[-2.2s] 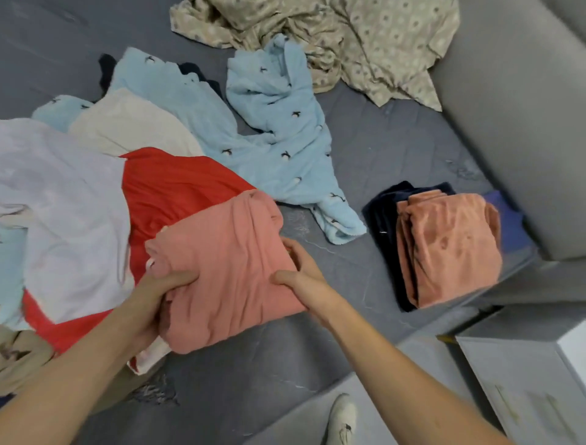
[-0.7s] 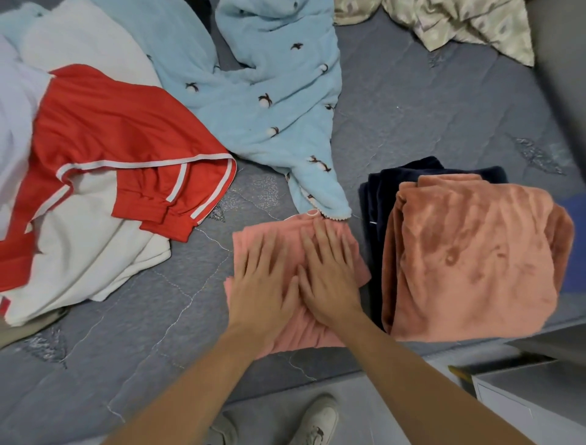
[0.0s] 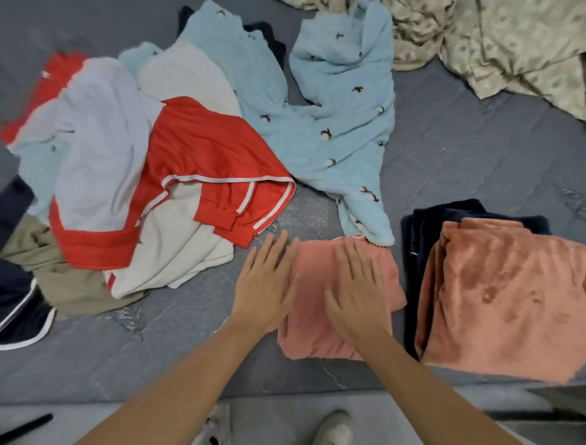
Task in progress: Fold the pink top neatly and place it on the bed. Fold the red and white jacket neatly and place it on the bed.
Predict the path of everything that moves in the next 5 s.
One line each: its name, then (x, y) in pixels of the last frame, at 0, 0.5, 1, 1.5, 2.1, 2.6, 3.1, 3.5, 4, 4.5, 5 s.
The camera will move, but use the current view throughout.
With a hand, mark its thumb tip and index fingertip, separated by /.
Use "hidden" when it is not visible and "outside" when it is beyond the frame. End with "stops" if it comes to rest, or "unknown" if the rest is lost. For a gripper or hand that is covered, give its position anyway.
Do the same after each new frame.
red and white jacket: (137, 161) (137, 161) (137, 161) (137, 161) (137, 161) (137, 161) (133, 152) outside outside hidden hidden
left hand: (295, 273)/(292, 240) (154, 185)/(141, 147) (65, 167)/(59, 136) (70, 234)/(66, 206) (76, 143)/(70, 113) (97, 208)/(92, 168) (78, 261)/(59, 215) outside unknown
right hand: (333, 286)/(344, 244) (187, 195)/(191, 154) (109, 161)/(112, 130) (111, 254)/(106, 213) (130, 158)/(137, 119) (150, 215)/(134, 168) (83, 202)/(85, 197) outside unknown

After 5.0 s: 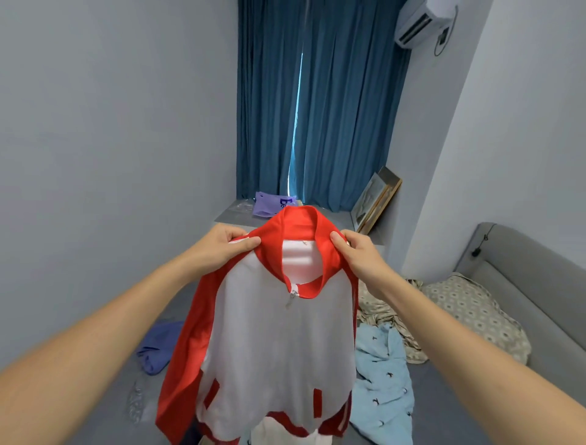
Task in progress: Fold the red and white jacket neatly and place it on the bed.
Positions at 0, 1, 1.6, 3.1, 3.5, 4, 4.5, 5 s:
red and white jacket: (275, 339) (188, 413) (217, 442) (237, 425) (240, 429) (230, 441) outside (242, 438)
left hand: (261, 239)/(260, 253) (149, 287)/(135, 305) (188, 346)/(175, 364) (220, 350)/(218, 343) (254, 362)/(254, 351) (283, 388)/(285, 377) (296, 393)/(302, 378) (308, 368)/(304, 370)
right hand: (330, 234)/(336, 251) (256, 290)/(252, 316) (262, 338)/(268, 359) (259, 359)/(263, 353) (267, 356)/(270, 355) (289, 393)/(292, 391) (298, 397)/(299, 400) (323, 390)/(326, 397)

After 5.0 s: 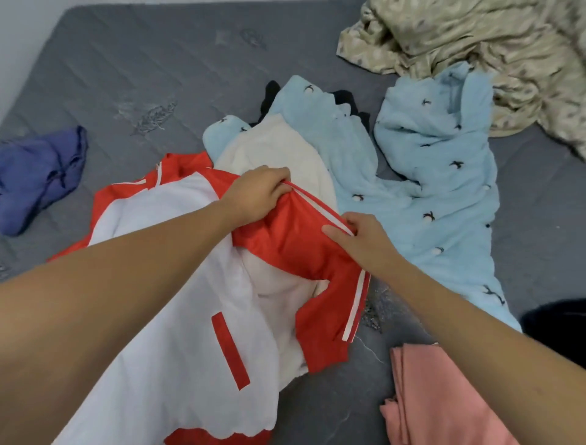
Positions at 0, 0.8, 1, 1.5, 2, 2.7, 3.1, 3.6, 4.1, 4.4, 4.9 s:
red and white jacket: (188, 307) (209, 277) (215, 279) (218, 274) (174, 274) (174, 274) (178, 292) (160, 289) (151, 295) (140, 284) (127, 280)
left hand: (288, 184)/(281, 190) (328, 180)/(312, 186) (326, 180)/(315, 184) (347, 194)/(340, 191) (315, 206)/(313, 181) (79, 241)/(69, 221) (74, 275)/(63, 267) (31, 278)/(27, 272) (12, 285)/(20, 274) (9, 275)/(2, 282) (2, 282)/outside
right hand: (324, 226)/(331, 237) (414, 244)/(442, 253) (440, 247)/(445, 250) (490, 264)/(490, 250) (351, 231)/(357, 203) (92, 219)/(84, 194) (69, 267)/(73, 250) (71, 259)/(63, 245) (69, 249)/(69, 244) (65, 247)/(60, 240) (46, 253)/(41, 248)

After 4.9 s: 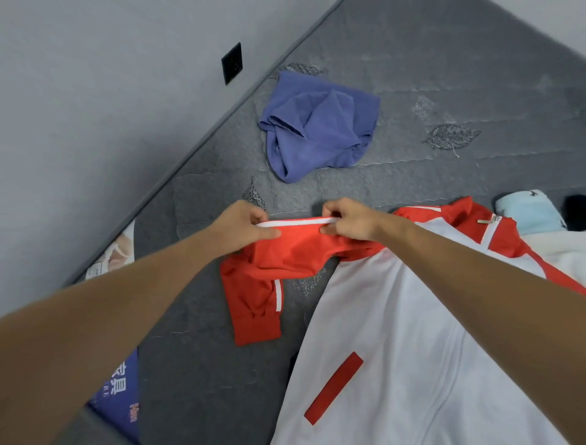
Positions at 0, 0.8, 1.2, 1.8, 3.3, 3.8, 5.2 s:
red and white jacket: (435, 344) (403, 282) (411, 288) (411, 288) outside outside (344, 300)
left hand: (277, 237)/(263, 239) (187, 188)/(169, 188) (225, 228)/(231, 199) (474, 283)/(461, 249) outside outside (119, 190)/(119, 195)
right hand: (323, 232)/(328, 227) (248, 227)/(239, 207) (257, 221)/(250, 192) (489, 273)/(494, 243) outside outside (249, 184)/(257, 183)

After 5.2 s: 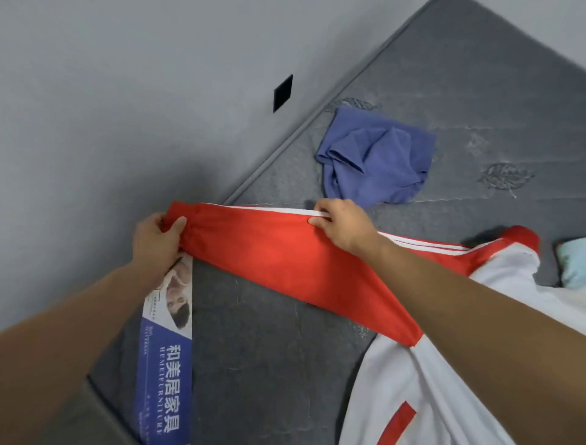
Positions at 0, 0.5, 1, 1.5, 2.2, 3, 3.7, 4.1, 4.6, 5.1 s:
red and white jacket: (412, 349) (452, 354) (451, 347) (444, 413) outside outside outside (441, 420) (451, 428) (428, 410)
left hand: (182, 218)/(181, 222) (352, 259)/(353, 233) (401, 230)/(395, 221) (450, 359)/(447, 325) outside outside outside outside outside (390, 404)/(379, 402)
right hand: (310, 218)/(316, 216) (400, 256)/(400, 235) (485, 242)/(479, 229) (470, 364)/(464, 329) outside outside outside outside outside outside

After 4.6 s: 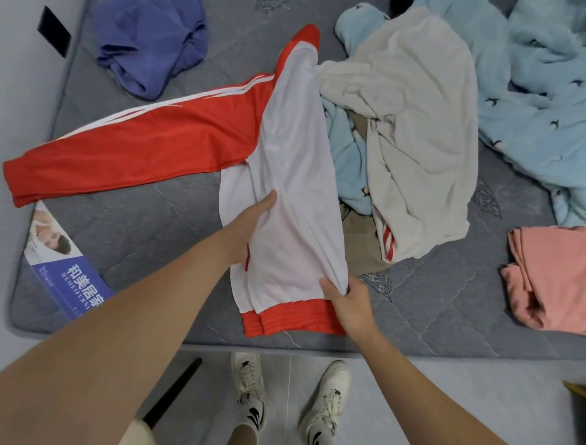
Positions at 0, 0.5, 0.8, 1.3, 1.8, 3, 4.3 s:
red and white jacket: (284, 184) (275, 188) (277, 185) (275, 188) (276, 193) (239, 138) (269, 150)
left hand: (283, 194)/(288, 214) (243, 198)/(234, 201) (239, 183)/(231, 175) (261, 280)/(253, 275) (257, 269)/(235, 247) (38, 149)/outside (164, 127)/(136, 117)
right hand: (322, 280)/(325, 280) (325, 284)/(325, 279) (325, 287)/(327, 282) (328, 290)/(331, 284) (309, 281)/(319, 246) (115, 151)/(126, 125) (190, 123)/(199, 96)

